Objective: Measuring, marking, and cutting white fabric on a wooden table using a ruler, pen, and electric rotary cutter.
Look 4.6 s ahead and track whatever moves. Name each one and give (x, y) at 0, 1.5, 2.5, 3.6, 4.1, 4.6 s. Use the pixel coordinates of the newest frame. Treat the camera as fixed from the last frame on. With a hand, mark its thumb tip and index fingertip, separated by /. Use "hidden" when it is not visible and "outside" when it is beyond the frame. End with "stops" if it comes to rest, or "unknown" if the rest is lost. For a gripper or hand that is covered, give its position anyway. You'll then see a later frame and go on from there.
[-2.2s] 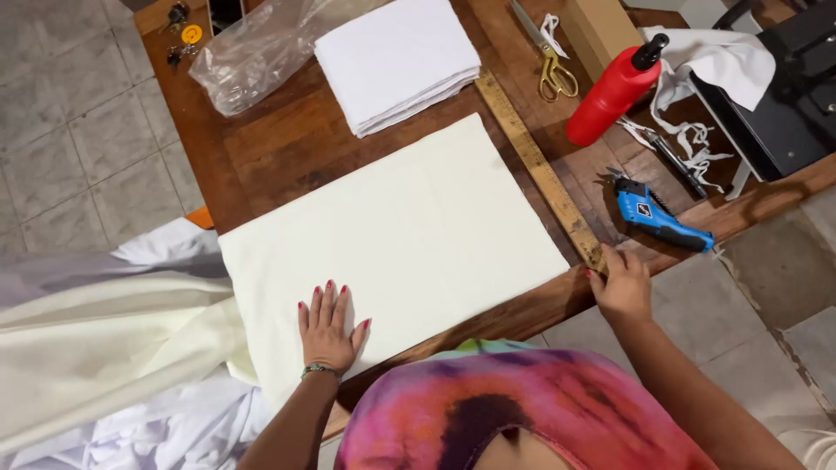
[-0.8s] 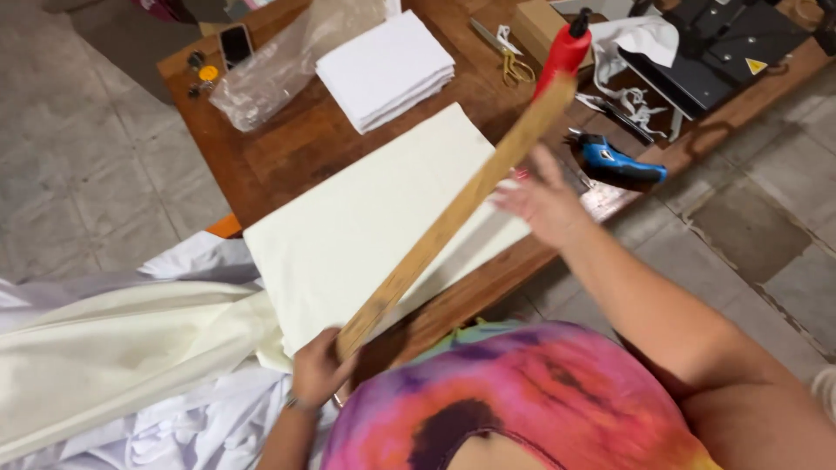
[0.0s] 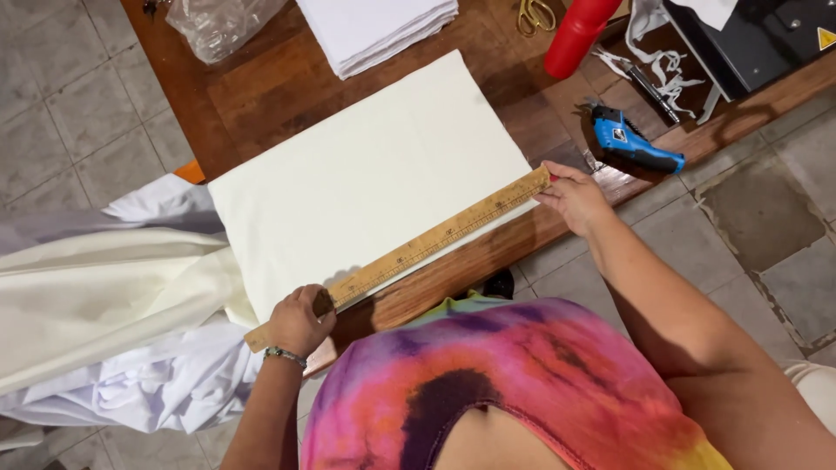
wooden ruler: (402, 258) (444, 180) (529, 117) (529, 117) hidden hidden
left hand: (333, 316)/(320, 292) (350, 251)/(321, 205) (346, 342)/(352, 328) (694, 258)/(686, 252) outside outside
right hand: (549, 178)/(546, 162) (570, 270)/(585, 253) (576, 274)/(592, 251) unknown

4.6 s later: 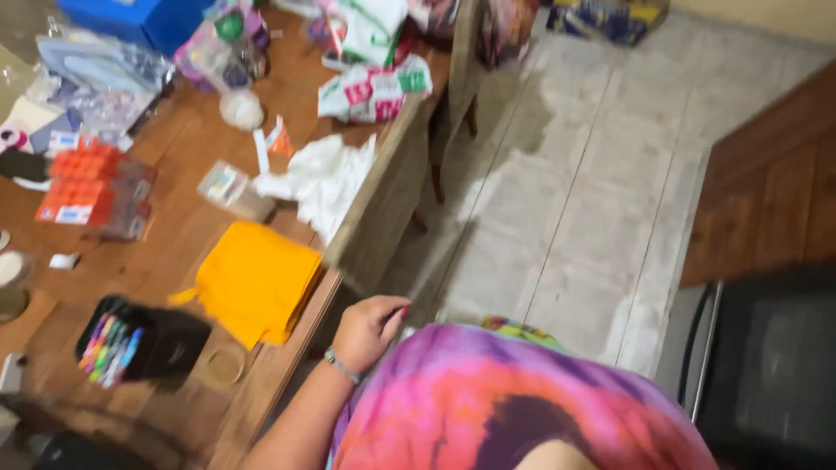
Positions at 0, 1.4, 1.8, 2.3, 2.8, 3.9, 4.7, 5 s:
pink and black patterned fabric: (509, 26) (509, 26) (509, 26) (509, 26) (509, 26) (509, 26) (463, 21) outside
white cloths with green and red trim: hidden (391, 11) (391, 11) (391, 11) (391, 11) (376, 20) (386, 18) (386, 18)
left hand: (403, 314)/(412, 305) (475, 24)/(471, 15) (515, 92)/(506, 83) (481, 114)/(472, 110) outside (401, 30)/(392, 16) (422, 122)/(391, 114) (408, 89)/(376, 78)

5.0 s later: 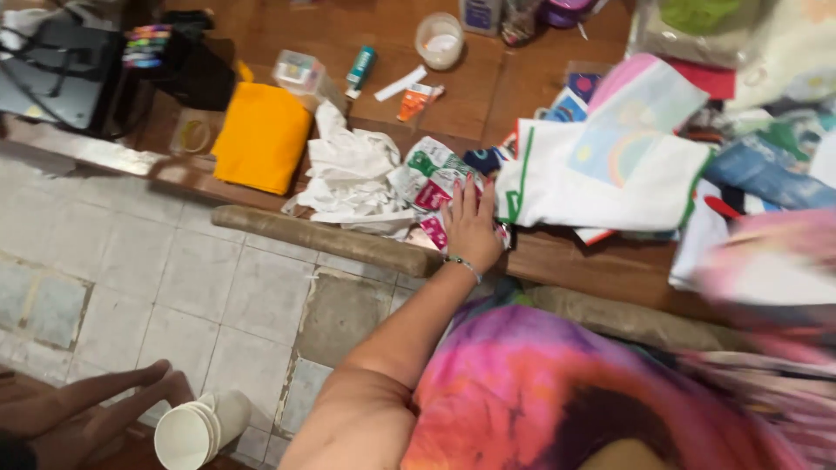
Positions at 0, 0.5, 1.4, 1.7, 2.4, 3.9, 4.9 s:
pink and black patterned fabric: (771, 287) outside (795, 319) stops
white cloths with green and red trim: (601, 176) (594, 184) (521, 100) (485, 49) (480, 179) (513, 181) (513, 181)
left hand: (495, 232)/(491, 189) (604, 252)/(638, 178) (517, 127)/(514, 125) (490, 114)/(485, 95) (587, 231)/(599, 170) (458, 237)/(454, 201) (514, 250)/(515, 224)
right hand: (727, 425)/(739, 400) outside (823, 333)/outside (824, 332)/outside (820, 331)/outside (826, 330)/outside (827, 332)/(831, 326)

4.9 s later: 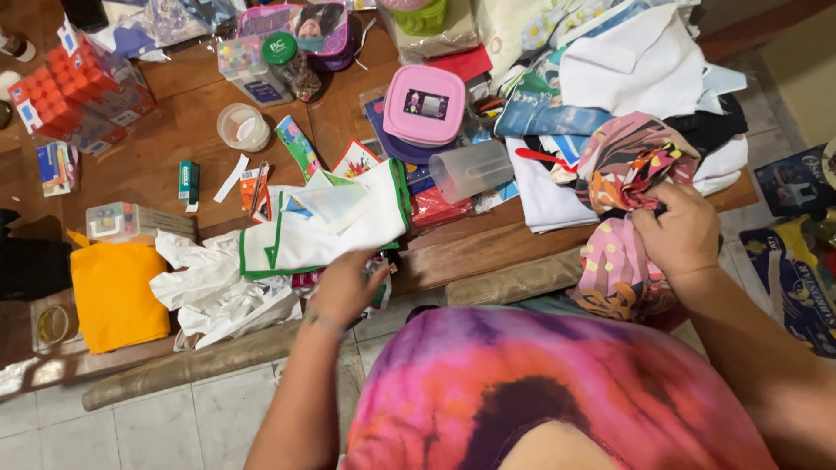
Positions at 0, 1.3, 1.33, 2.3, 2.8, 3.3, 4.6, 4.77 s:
pink and black patterned fabric: (630, 206) (655, 197) (652, 200) (603, 227) (650, 207) stops
blue and teal printed cloth: (542, 111) (561, 98) (568, 97) (450, 206) (410, 233) (419, 171) (434, 173) (434, 173)
plain white fabric piece: (631, 65) (631, 65) (631, 65) (631, 65) (650, 61) (488, 146) stops
blue dinosaur print cloth: hidden hidden hidden (616, 71) (616, 71) (605, 83) (610, 106) (610, 106)
Batman print cloth: hidden hidden hidden (548, 50) (548, 50) (548, 50) (555, 68) (507, 148)
left hand: (386, 273)/(378, 249) (531, 52)/(519, 65) (538, 39)/(522, 54) (374, 130)/(354, 147) (348, 202)/(343, 221) (442, 246)/(414, 216) (505, 303)/(482, 279) (504, 302)/(481, 282)
right hand: (642, 209)/(643, 203) (634, 206)/(642, 195) (635, 207)/(642, 197) (550, 236)/(532, 223) (584, 112)/(585, 105) (597, 90)/(610, 59) (557, 117)/(550, 128) (506, 192)/(490, 176)

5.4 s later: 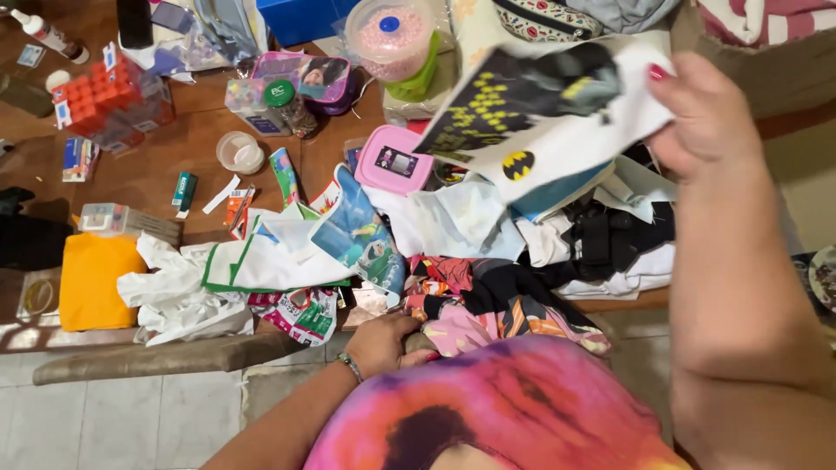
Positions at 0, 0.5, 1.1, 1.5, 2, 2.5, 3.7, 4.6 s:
Batman print cloth: (549, 111) (593, 180) (506, 200) (469, 313) (417, 249) (351, 232) (326, 243) (326, 243)
Paw Patrol print cloth: (562, 196) (562, 196) (562, 196) (562, 196) (534, 161) (532, 153) (456, 199) (395, 216)
left hand: (432, 356)/(418, 331) (429, 356)/(416, 333) (476, 306)/(462, 220) (456, 338)/(450, 334) (360, 236)/(351, 238) (335, 230)/(303, 206) (430, 231)/(382, 153) (375, 331)/(379, 319)
right hand: (646, 86)/(645, 64) (659, 182)/(662, 167) (550, 253)/(516, 244) (501, 347)/(495, 311) (547, 152)/(551, 140) (600, 121)/(607, 113) (479, 147)/(462, 148) (477, 278)/(486, 282)

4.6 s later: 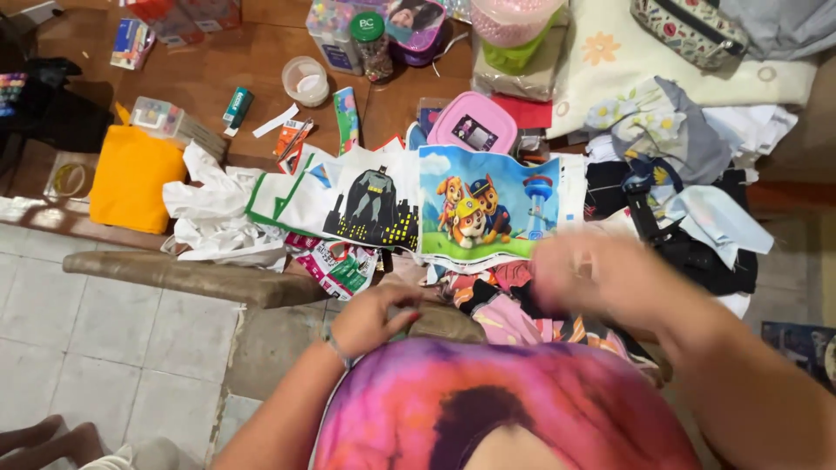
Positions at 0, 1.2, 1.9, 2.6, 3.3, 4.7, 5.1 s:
Paw Patrol print cloth: (490, 205) (426, 242) outside outside outside outside outside
left hand: (415, 308)/(420, 297) outside outside outside outside outside outside
right hand: (567, 294)/(570, 300) (460, 156)/(454, 148) outside outside outside outside outside

